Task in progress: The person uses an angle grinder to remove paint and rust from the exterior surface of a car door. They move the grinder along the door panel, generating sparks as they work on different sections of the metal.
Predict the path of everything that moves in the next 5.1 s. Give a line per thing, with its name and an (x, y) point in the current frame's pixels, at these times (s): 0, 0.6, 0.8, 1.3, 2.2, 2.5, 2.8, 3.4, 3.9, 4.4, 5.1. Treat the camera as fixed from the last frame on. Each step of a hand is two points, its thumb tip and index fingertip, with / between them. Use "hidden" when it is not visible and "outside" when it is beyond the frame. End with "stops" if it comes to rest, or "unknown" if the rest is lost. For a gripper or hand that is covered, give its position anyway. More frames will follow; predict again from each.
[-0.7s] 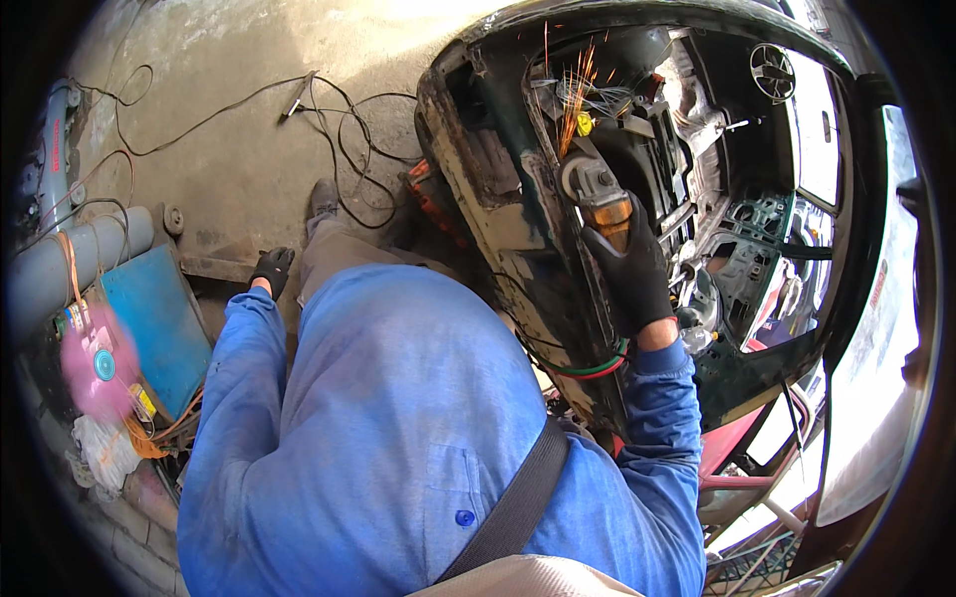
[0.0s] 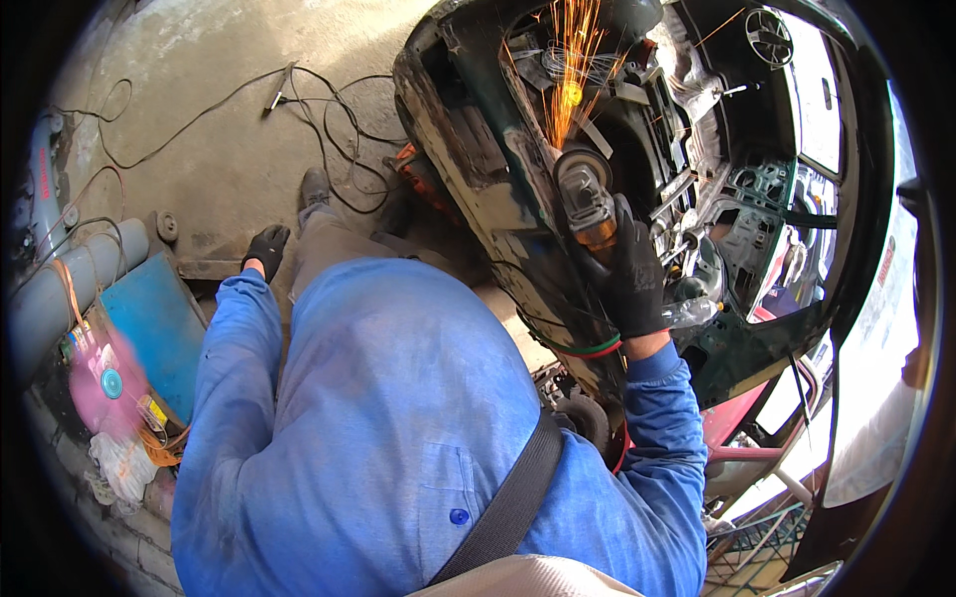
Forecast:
orange angle grinder: (592, 218) (604, 208) (573, 173) (586, 173) (617, 260) (596, 231) (580, 175) (602, 263) (589, 237) (600, 283) (601, 263)
left hand: (285, 230)/(279, 228) (281, 235)/(276, 233) (279, 229)/(274, 227) (273, 250)/(267, 247) (286, 235)/(279, 233) (280, 225)/(275, 222) (274, 249)/(269, 238) (275, 253)/(270, 247) (322, 289)/(315, 281) (334, 288)/(325, 273) (301, 283)/(297, 276)
right hand: (579, 242)/(621, 189) (580, 227)/(614, 187) (561, 206)/(584, 168) (584, 197)/(586, 177) (597, 279)/(640, 239) (578, 255)/(625, 212) (567, 211)/(608, 163) (588, 287)/(626, 245) (580, 260)/(611, 216) (592, 307)/(622, 265) (597, 287)/(624, 247)

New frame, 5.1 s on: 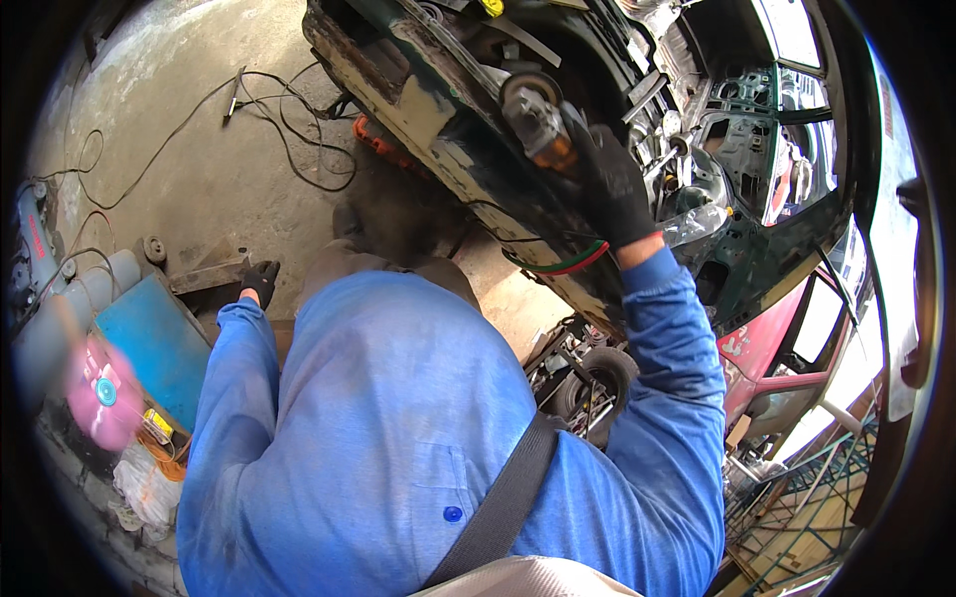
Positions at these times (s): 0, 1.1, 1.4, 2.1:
orange angle grinder: (547, 139) (696, 307) (669, 351) (660, 365)
gas torch with red and green hoses: (586, 257) (586, 257) (570, 189) (579, 211)
left hand: (274, 264)/(272, 261) (596, 178)/(596, 149) (592, 179)/(574, 159) (599, 212)/(590, 198)
right hand: (554, 172)/(565, 111) (698, 305)/(705, 286) (677, 347)/(681, 334) (667, 363)/(669, 352)

